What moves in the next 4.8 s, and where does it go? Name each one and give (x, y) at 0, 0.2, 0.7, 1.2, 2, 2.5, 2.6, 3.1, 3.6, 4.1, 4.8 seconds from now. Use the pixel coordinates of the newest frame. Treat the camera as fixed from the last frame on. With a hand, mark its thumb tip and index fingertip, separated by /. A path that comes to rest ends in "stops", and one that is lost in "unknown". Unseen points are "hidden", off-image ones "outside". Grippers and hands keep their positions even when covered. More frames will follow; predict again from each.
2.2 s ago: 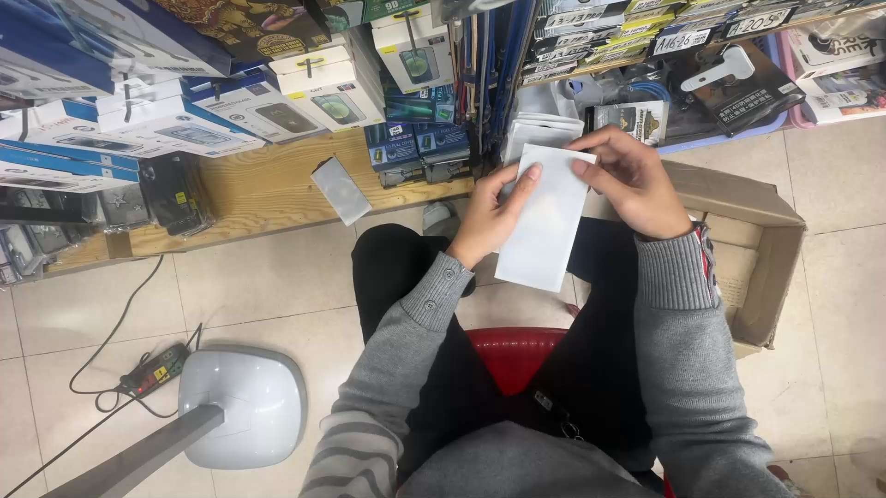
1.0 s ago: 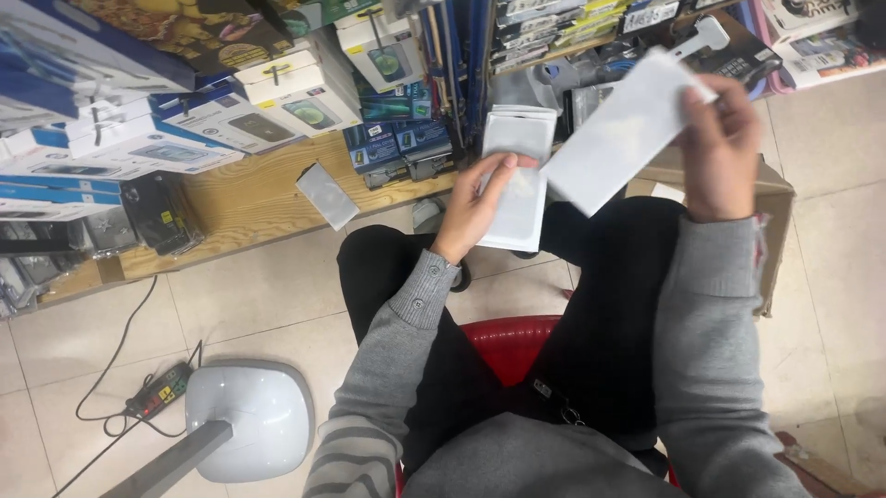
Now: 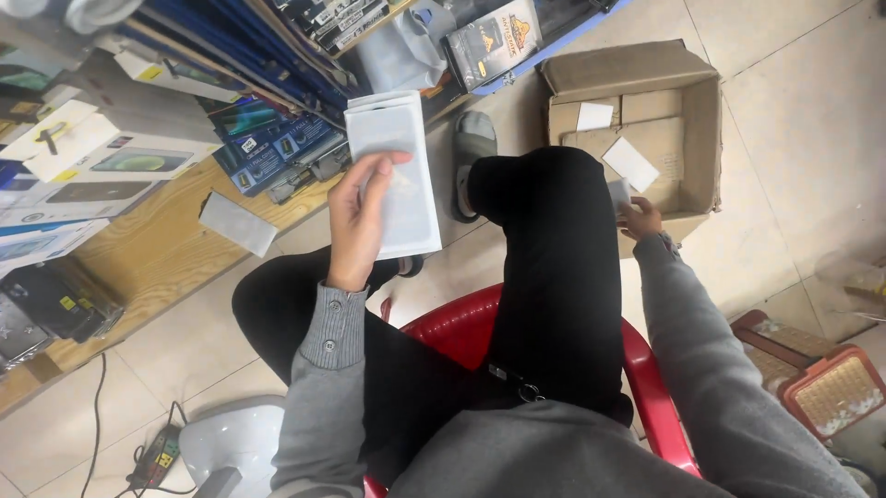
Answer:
stack of white sleeves: (395, 174) (397, 171) (400, 175) (397, 233) (437, 320) (431, 329) (422, 330) (433, 299) (436, 321) (438, 337) (454, 346)
white screen protector sleeve: hidden hidden hidden hidden (437, 320) (451, 305) (454, 303) (466, 293) (471, 322) (471, 334) (464, 313)
black screen protector with gold logo: hidden hidden hidden hidden hidden hidden hidden hidden hidden (473, 250) (525, 255)
left hand: (388, 163)/(408, 161) (390, 160)/(410, 157) (401, 166)/(413, 155) (388, 220)/(395, 198) (436, 327)/(373, 291) (419, 319)/(404, 288) (413, 321)/(406, 289) (467, 320)/(463, 294) (472, 344)/(466, 315) (466, 357)/(465, 329) (452, 334)/(451, 311)
right hand: (620, 203)/(625, 197) (613, 206)/(617, 199) (601, 213)/(618, 200) (664, 103)/(669, 79) (440, 273)/(434, 242) (455, 263)/(446, 240) (462, 263)/(455, 239) (490, 219)/(482, 220) (485, 260)/(480, 259) (496, 253)/(494, 257) (559, 245)/(564, 253)

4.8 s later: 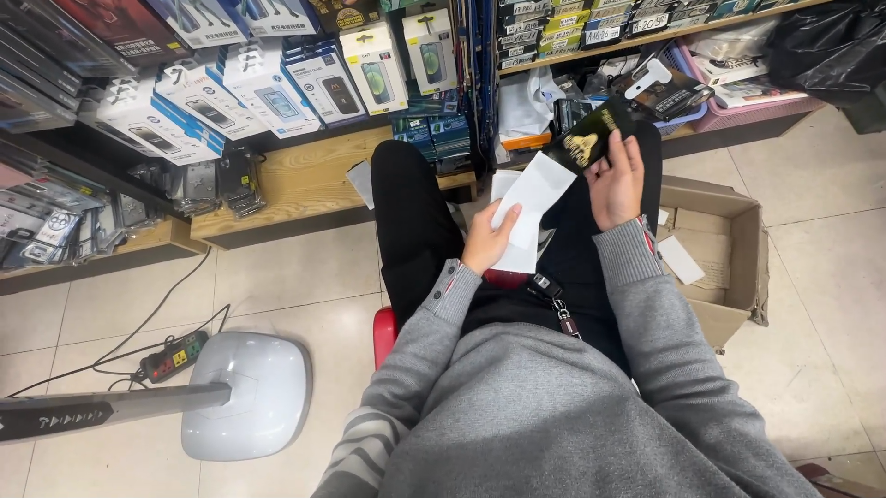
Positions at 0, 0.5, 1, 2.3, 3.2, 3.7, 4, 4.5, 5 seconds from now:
white screen protector sleeve: (532, 198) (525, 197) (523, 204) (508, 191) (516, 196) (504, 196) (512, 200) (522, 204) (521, 198)
black screen protector with gold logo: (590, 138) (557, 160) (541, 169) (515, 152) (525, 157) (508, 158) (524, 159) (538, 168) (538, 163)
left hand: (520, 204)/(521, 203) (518, 198)/(525, 203) (522, 198)/(528, 207) (503, 184)/(512, 186) (511, 190)/(522, 195) (496, 193)/(504, 190) (509, 193)/(518, 195) (517, 199)/(525, 197) (517, 195)/(524, 191)
right hand: (613, 130)/(614, 144) (583, 142)/(582, 146) (564, 152)/(583, 116) (530, 172)/(514, 176) (529, 167)/(519, 140) (509, 205)/(493, 190) (534, 177)/(518, 178) (558, 149)/(552, 124) (533, 164)/(534, 128)

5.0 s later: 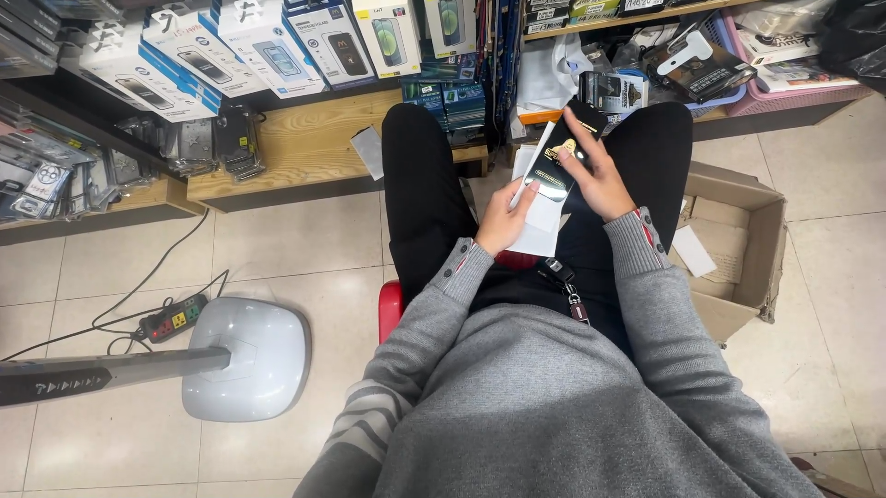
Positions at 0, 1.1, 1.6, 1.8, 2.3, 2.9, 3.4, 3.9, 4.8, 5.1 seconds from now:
white screen protector sleeve: (543, 187) (551, 194) (540, 190) (532, 184) (519, 179) (537, 185) (545, 186) (535, 183) (534, 185) (542, 191)
black screen protector with gold logo: (565, 149) (576, 157) (559, 152) (545, 144) (524, 134) (553, 141) (564, 147) (550, 142) (548, 141) (560, 150)
left hand: (539, 184)/(546, 179) (546, 189)/(555, 184) (531, 187)/(539, 181) (526, 180)/(533, 176) (510, 173)/(518, 170) (530, 175)/(540, 178) (535, 180)/(546, 178) (528, 176)/(538, 179) (528, 177)/(534, 174) (532, 185)/(540, 180)
right hand: (560, 151)/(565, 110) (587, 136)/(565, 119) (575, 145)/(581, 106) (550, 169)/(547, 132) (540, 193)/(526, 175) (588, 135)/(566, 128) (588, 123)/(584, 96) (543, 167)/(535, 130) (567, 147)/(547, 156) (596, 132)/(584, 106)

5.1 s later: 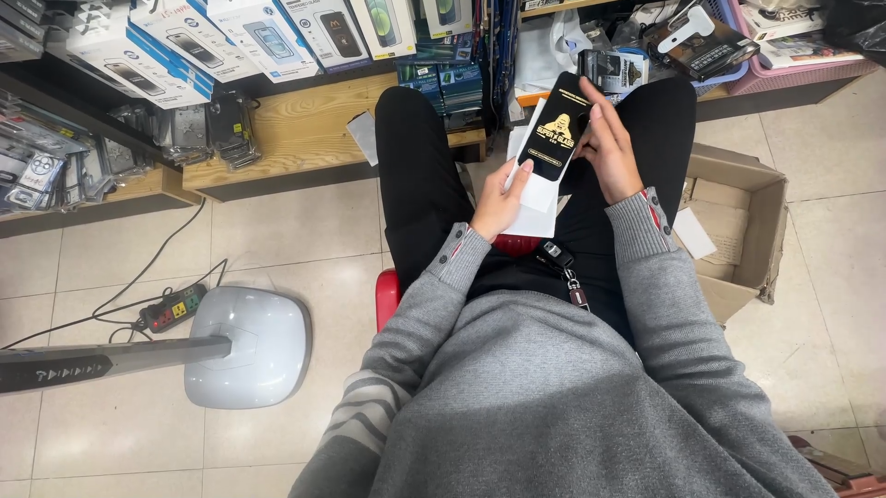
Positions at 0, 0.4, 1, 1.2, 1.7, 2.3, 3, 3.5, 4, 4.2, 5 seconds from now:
stack of white sleeves: (532, 198) (531, 200) (528, 188) (527, 189) (531, 192) (533, 194) (518, 181) (519, 181) (529, 188) stops
white screen protector sleeve: (540, 170) (541, 172) (535, 161) (535, 162) (541, 165) (542, 167) (519, 151) (520, 151) (536, 160) (542, 165) (538, 167)
black screen protector with gold logo: (558, 127) (561, 132) (550, 116) (551, 116) (563, 124) (564, 126) (523, 107) (525, 105) (550, 115) (562, 123) (554, 121)
left hand: (529, 165)/(537, 160) (532, 167)/(543, 165) (528, 151)/(539, 158) (527, 150)/(538, 156) (538, 157)/(547, 160) (534, 162)/(544, 159) (510, 144)/(518, 145) (510, 145)/(518, 144) (529, 150)/(539, 155) (531, 161)/(543, 160) (531, 157)/(541, 158)
right hand: (594, 107)/(582, 82) (581, 112)/(581, 79) (540, 152)/(523, 134) (540, 151)/(522, 140) (564, 115)/(538, 121) (597, 96)/(601, 64) (541, 152)/(528, 130) (541, 151)/(526, 146) (585, 105)/(569, 88) (596, 96)/(598, 64) (545, 157)/(526, 143)

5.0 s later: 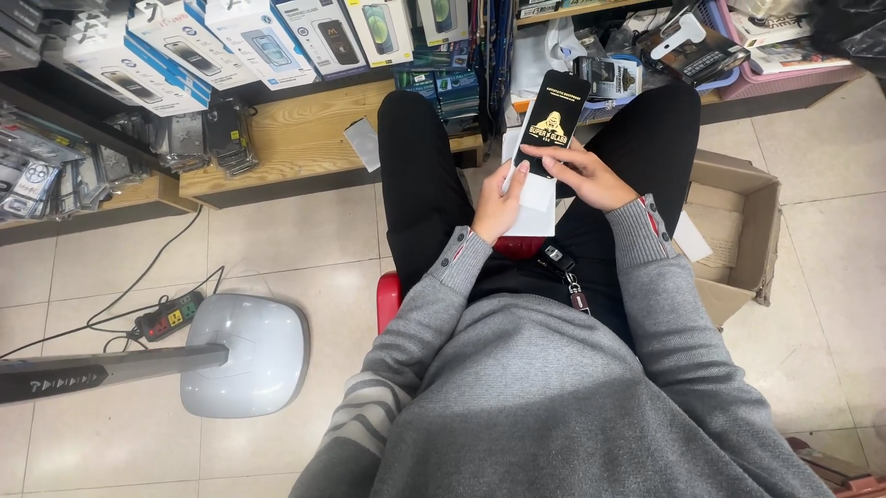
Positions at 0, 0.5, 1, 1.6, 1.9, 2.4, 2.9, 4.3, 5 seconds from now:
white screen protector sleeve: (536, 170) (542, 176) (542, 180) (525, 164) (521, 160) (536, 169) (542, 173) (539, 176) (527, 165)
black screen protector with gold logo: (551, 125) (565, 135) (565, 140) (532, 121) (528, 114) (554, 123) (563, 130) (562, 135) (541, 121)
left hand: (529, 161)/(539, 161) (540, 170)/(547, 165) (534, 174)/(544, 170) (512, 158)/(524, 161) (511, 155)/(520, 155) (526, 163)/(535, 160) (533, 168)/(543, 163) (531, 172)/(543, 172) (520, 153)/(531, 159)
right hand: (543, 160)/(523, 146) (579, 122)/(561, 99) (575, 124)/(571, 89) (527, 171)/(510, 144) (535, 166)/(518, 153) (584, 109)/(558, 101) (583, 116)/(586, 80) (605, 102)/(599, 74) (534, 155)/(517, 150)

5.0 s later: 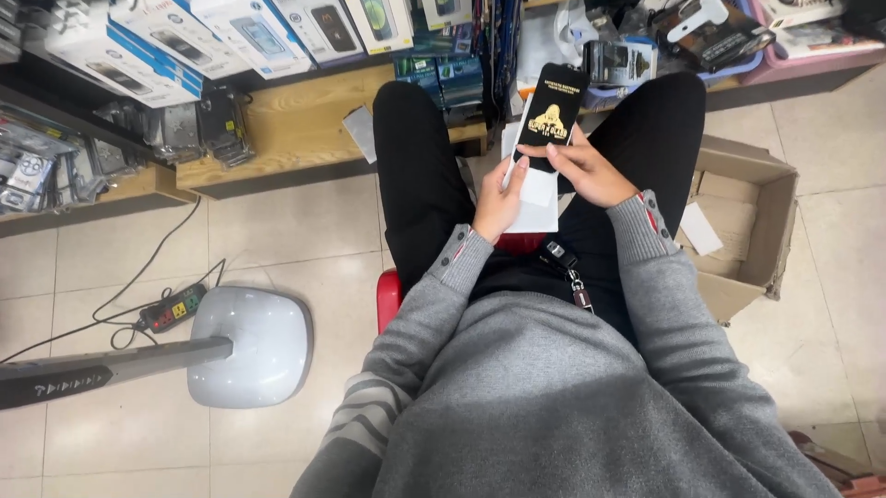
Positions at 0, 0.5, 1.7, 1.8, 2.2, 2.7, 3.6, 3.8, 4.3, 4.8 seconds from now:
white screen protector sleeve: (534, 166) (538, 163) (546, 172) (548, 174) (554, 185) (538, 194) stops
black screen protector with gold logo: (550, 119) (556, 118) (562, 116) (565, 118) (567, 135) (606, 95) (599, 95) (593, 98) (566, 121) (561, 126)
left hand: (526, 154)/(538, 159) (533, 155)/(543, 161) (546, 165)/(549, 160) (550, 167)/(552, 161) (529, 161)/(539, 154) (538, 175)/(539, 165) (538, 177)/(547, 170) (535, 176)/(545, 169) stops
right hand: (542, 155)/(523, 149) (597, 104)/(555, 97) (579, 118)/(582, 102) (581, 119)/(583, 107) (585, 131)/(588, 119) (621, 107)/(628, 98) (608, 114)/(620, 107) (608, 113)/(622, 108) (580, 132)/(588, 109) (577, 126)/(580, 101)

